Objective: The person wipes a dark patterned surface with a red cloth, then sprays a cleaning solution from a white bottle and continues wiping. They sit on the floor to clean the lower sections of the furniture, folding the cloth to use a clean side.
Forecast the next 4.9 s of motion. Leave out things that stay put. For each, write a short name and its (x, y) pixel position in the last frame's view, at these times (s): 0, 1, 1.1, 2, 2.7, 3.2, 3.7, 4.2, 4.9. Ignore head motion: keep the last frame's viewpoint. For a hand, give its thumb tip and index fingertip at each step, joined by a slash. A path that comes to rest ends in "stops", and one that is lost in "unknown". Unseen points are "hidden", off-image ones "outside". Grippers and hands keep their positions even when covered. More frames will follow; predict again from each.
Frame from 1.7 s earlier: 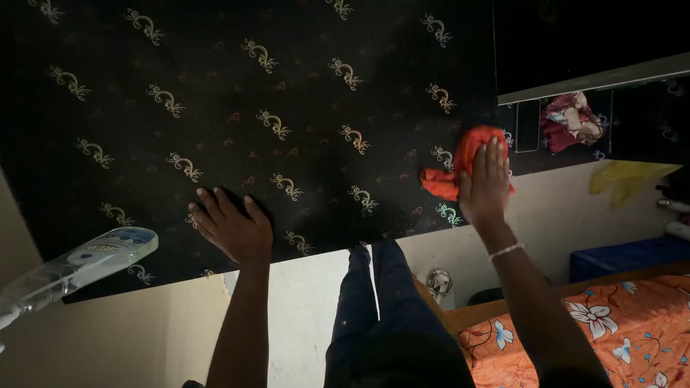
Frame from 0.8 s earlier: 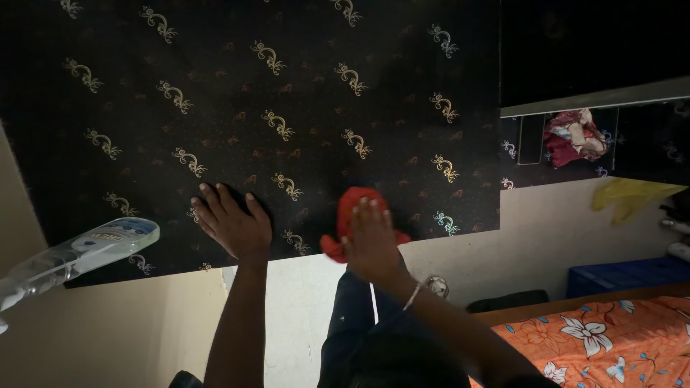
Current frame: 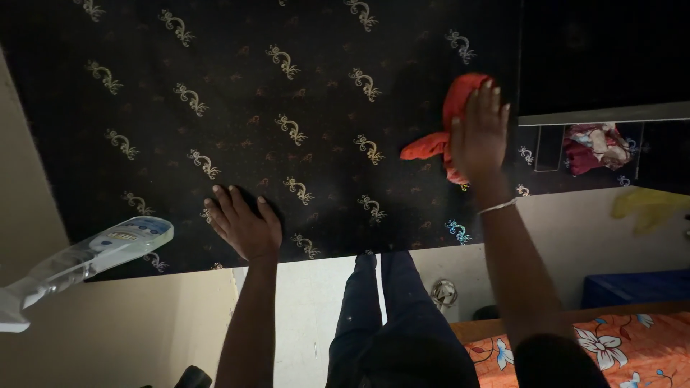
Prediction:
red cloth: (461, 124) (440, 133) (462, 105) outside outside outside (195, 1) (180, 61) (228, 162)
right hand: (457, 118)/(476, 90) (436, 141)/(446, 114) (455, 109)/(473, 79) outside outside outside (164, 7)/outside (169, 81)/(147, 45) (223, 181)/(205, 155)

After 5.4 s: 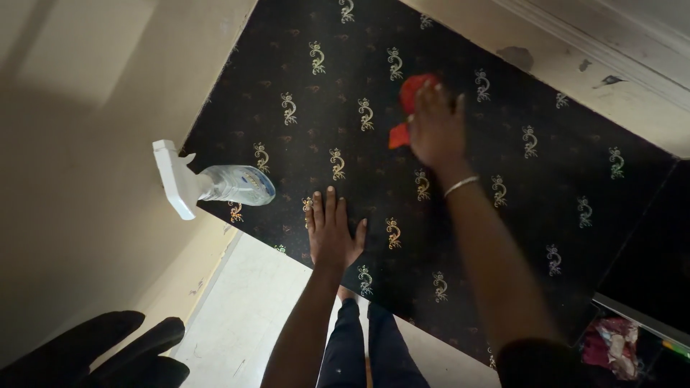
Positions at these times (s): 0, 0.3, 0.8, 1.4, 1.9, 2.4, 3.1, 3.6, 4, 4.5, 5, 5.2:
red cloth: (420, 110) (438, 91) (450, 134) (420, 199) (402, 261) (391, 214) (347, 160) (302, 246) (376, 258) (549, 252) stops
clear spray bottle with white trigger: (213, 183) (213, 183) (213, 183) (213, 183) (213, 183) (213, 183) (213, 183) (213, 183) (213, 183) (217, 175) (383, 86) (472, 72)
left hand: (362, 220)/(338, 197) (362, 219)/(339, 195) (362, 219)/(338, 194) (361, 219)/(339, 194) (350, 226)/(340, 201) (349, 240)/(328, 208) (339, 250)/(313, 219) (297, 335)/(269, 319) (279, 238)/(209, 225) (269, 184)/(216, 164) (405, 112)/(353, 89) (479, 109)/(436, 69)
right hand: (411, 114)/(420, 87) (429, 92)/(445, 72) (438, 138)/(460, 120) (408, 209)/(425, 186) (388, 270)/(400, 245) (376, 217)/(389, 193) (328, 170)/(339, 138) (288, 258)/(290, 230) (371, 270)/(373, 247) (538, 254)/(559, 241) stops

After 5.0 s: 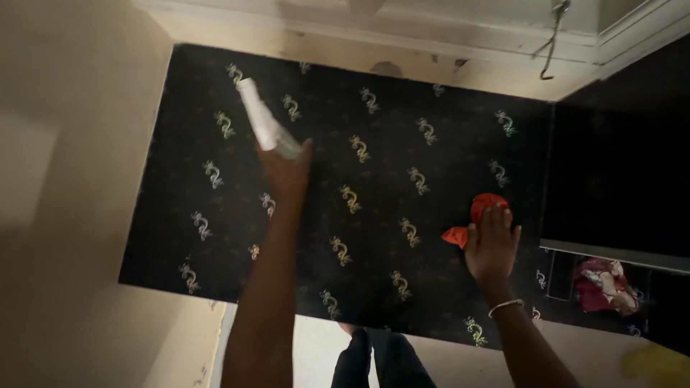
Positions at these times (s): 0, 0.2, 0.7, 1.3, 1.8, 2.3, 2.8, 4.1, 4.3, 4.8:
red cloth: (483, 219) (483, 218) (481, 221) (484, 222) (482, 224) (483, 222) (483, 222) (451, 264) (450, 263) (451, 273)
clear spray bottle with white trigger: (272, 129) (336, 94) (422, 89) (435, 76) stops
left hand: (309, 142)/(257, 139) (364, 120)/(318, 101) (420, 146)/(383, 105) (402, 200)/(370, 138) (402, 201)/(370, 134) (342, 194)/(372, 154) (348, 175)/(379, 150) (360, 161)/(364, 140) (347, 172)/(356, 152) (313, 172)/(331, 155)
right hand: (473, 225)/(489, 206) (474, 226)/(490, 208) (473, 228)/(486, 211) (471, 227)/(486, 212) (466, 230)/(483, 214) (469, 228)/(485, 210) (473, 225)/(485, 209) (449, 237)/(474, 228) (448, 254)/(475, 248) (429, 261)/(453, 269)

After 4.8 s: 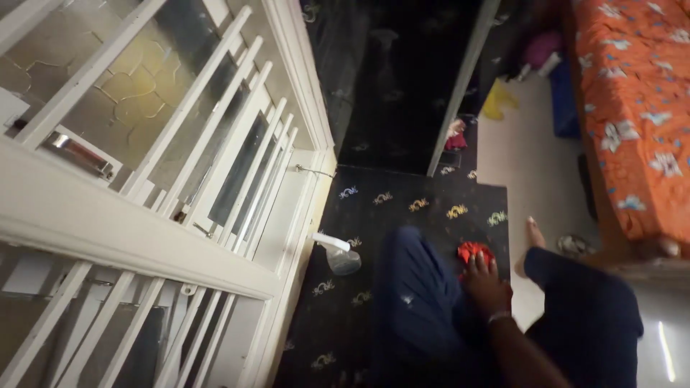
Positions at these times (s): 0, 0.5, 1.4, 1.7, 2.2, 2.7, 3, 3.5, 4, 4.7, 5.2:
red cloth: (477, 262) (496, 302) (402, 290) (380, 290) (421, 239) (521, 261) (522, 273) (517, 273) (512, 280) (502, 288) (498, 282)
clear spray bottle with white trigger: (339, 252) (339, 252) (339, 252) (339, 276) (363, 222) (472, 221) (479, 235) (477, 236) (474, 238) (470, 247) (470, 240)
metal window hook latch: (315, 171) (315, 171) (315, 171) (315, 171) (315, 171) (315, 171) (315, 171) (315, 171) (315, 171) (330, 167) (313, 180)
left hand: (360, 365)/(346, 339) outside/(332, 360) outside/(320, 375) outside/(321, 380) (321, 375)/(316, 353) (316, 358)/(311, 347) (298, 310)/(297, 292) (391, 357)/(397, 323) outside/(463, 366) (364, 198)/(357, 165) (320, 202)/(316, 196)
right hand: (463, 278)/(472, 259) (472, 326)/(486, 295) (364, 272)/(383, 242) (327, 282)/(343, 258) (377, 208)/(399, 209) (478, 212)/(503, 217) (482, 231)/(503, 226) (485, 231)/(505, 246) (476, 232)/(494, 239) (470, 237)/(485, 242) (467, 231)/(481, 229)

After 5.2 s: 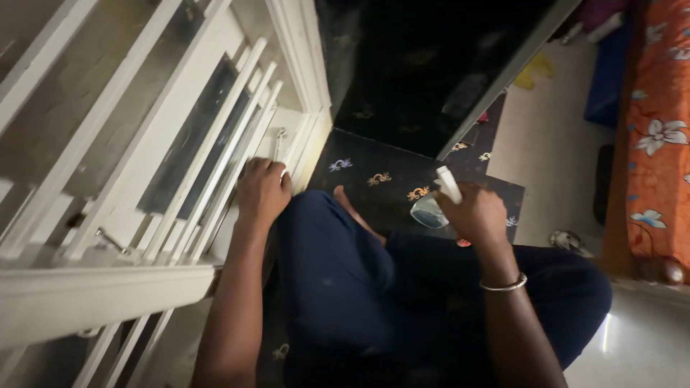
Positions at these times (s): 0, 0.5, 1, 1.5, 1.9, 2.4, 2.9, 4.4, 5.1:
red cloth: (465, 239) (449, 233) (474, 198) (441, 225) (438, 233) (428, 244) (428, 249) (416, 239) (416, 238)
clear spray bottle with white trigger: (438, 202) (430, 185) (385, 188) (366, 159) (363, 124) outside outside (376, 158) (345, 153)
left hand: (287, 175)/(283, 168) (439, 204)/(423, 152) (398, 180)/(382, 148) (383, 147)/(371, 116) (396, 112)/(395, 87) outside outside (395, 159)/(397, 139) (361, 140)/(352, 131)
right hand: (434, 192)/(449, 190) (419, 182)/(430, 191) (474, 164)/(467, 172) (421, 203)/(427, 213) (419, 211)/(433, 217) (419, 227)/(422, 238) (411, 232)/(416, 238) (404, 222)/(412, 228) (404, 220)/(413, 226)

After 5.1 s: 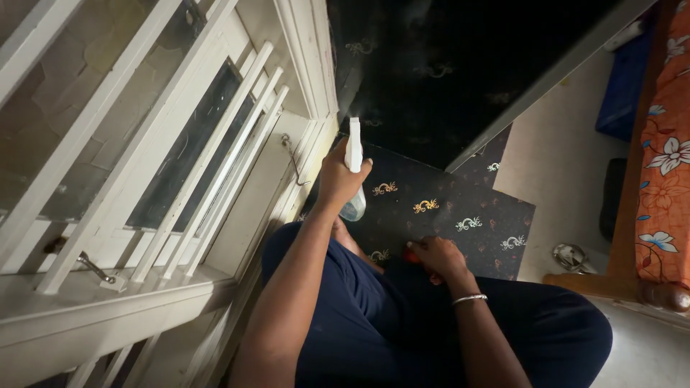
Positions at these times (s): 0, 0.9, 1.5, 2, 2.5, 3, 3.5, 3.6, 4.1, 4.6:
red cloth: (422, 261) (422, 260) (424, 263) (437, 239) (440, 217) (440, 217) (439, 218) (440, 218) (501, 211) (547, 222)
clear spray bottle with white trigger: (353, 172) (371, 181) (187, 375) outside outside outside outside outside (300, 353) (370, 271)
left hand: (371, 160)/(361, 149) (391, 180)/(384, 161) (230, 354)/(197, 318) outside outside outside outside/(194, 382) (219, 386)/(193, 377) (338, 343)/(329, 317) (404, 268)/(389, 267)
right hand: (410, 241)/(419, 247) (412, 242)/(421, 245) (413, 242)/(419, 251) (438, 221)/(444, 220) (421, 237)/(431, 220) (423, 238)/(427, 221) (423, 239)/(428, 222) (424, 237)/(428, 222) (518, 211)/(519, 205) (570, 223)/(565, 215)

